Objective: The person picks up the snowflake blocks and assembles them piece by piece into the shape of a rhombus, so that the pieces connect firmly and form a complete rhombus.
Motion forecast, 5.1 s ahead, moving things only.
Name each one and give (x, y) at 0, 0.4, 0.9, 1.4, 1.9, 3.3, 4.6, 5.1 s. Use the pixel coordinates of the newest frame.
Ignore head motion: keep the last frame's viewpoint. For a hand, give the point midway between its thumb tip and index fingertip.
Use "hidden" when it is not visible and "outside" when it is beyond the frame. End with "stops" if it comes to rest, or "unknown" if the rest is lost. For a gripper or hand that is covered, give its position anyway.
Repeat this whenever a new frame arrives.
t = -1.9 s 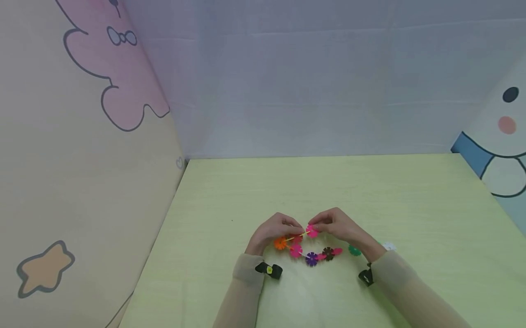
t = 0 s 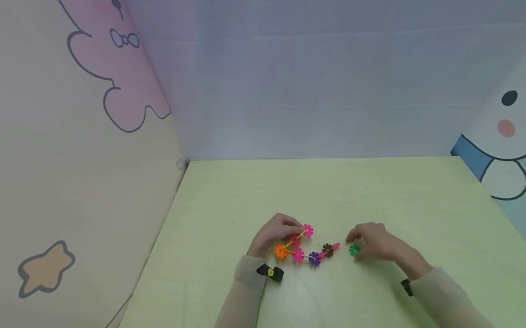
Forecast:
dark green snowflake block: (355, 250) (356, 248) (348, 239) (333, 228) (322, 229) (316, 227) stops
right hand: (348, 252) (352, 251) (346, 236) (333, 226) (321, 229) (315, 230) stops

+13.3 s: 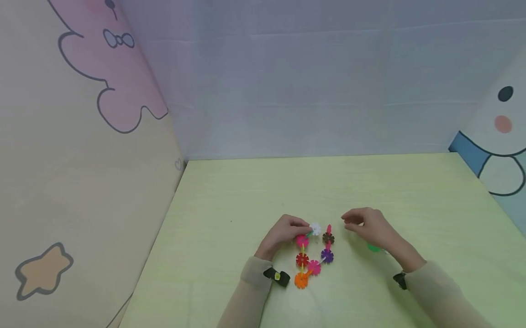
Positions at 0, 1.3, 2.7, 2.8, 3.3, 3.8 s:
light green snowflake block: (374, 248) (365, 235) (321, 225) (320, 225) stops
right hand: (342, 222) (363, 232) (320, 225) (320, 225) stops

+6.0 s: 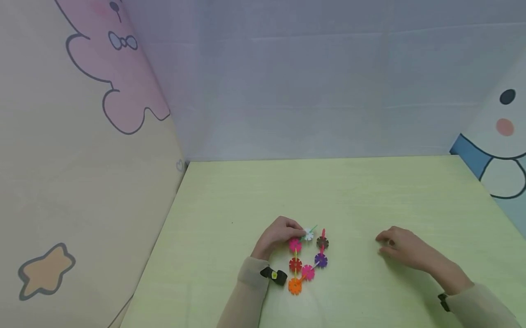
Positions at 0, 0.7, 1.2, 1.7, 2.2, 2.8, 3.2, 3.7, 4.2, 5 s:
white snowflake block: hidden (393, 251) (360, 226) (332, 220) (324, 222) (320, 222) stops
right hand: (376, 247) (388, 251) (359, 224) (333, 218) (324, 218) (320, 218) stops

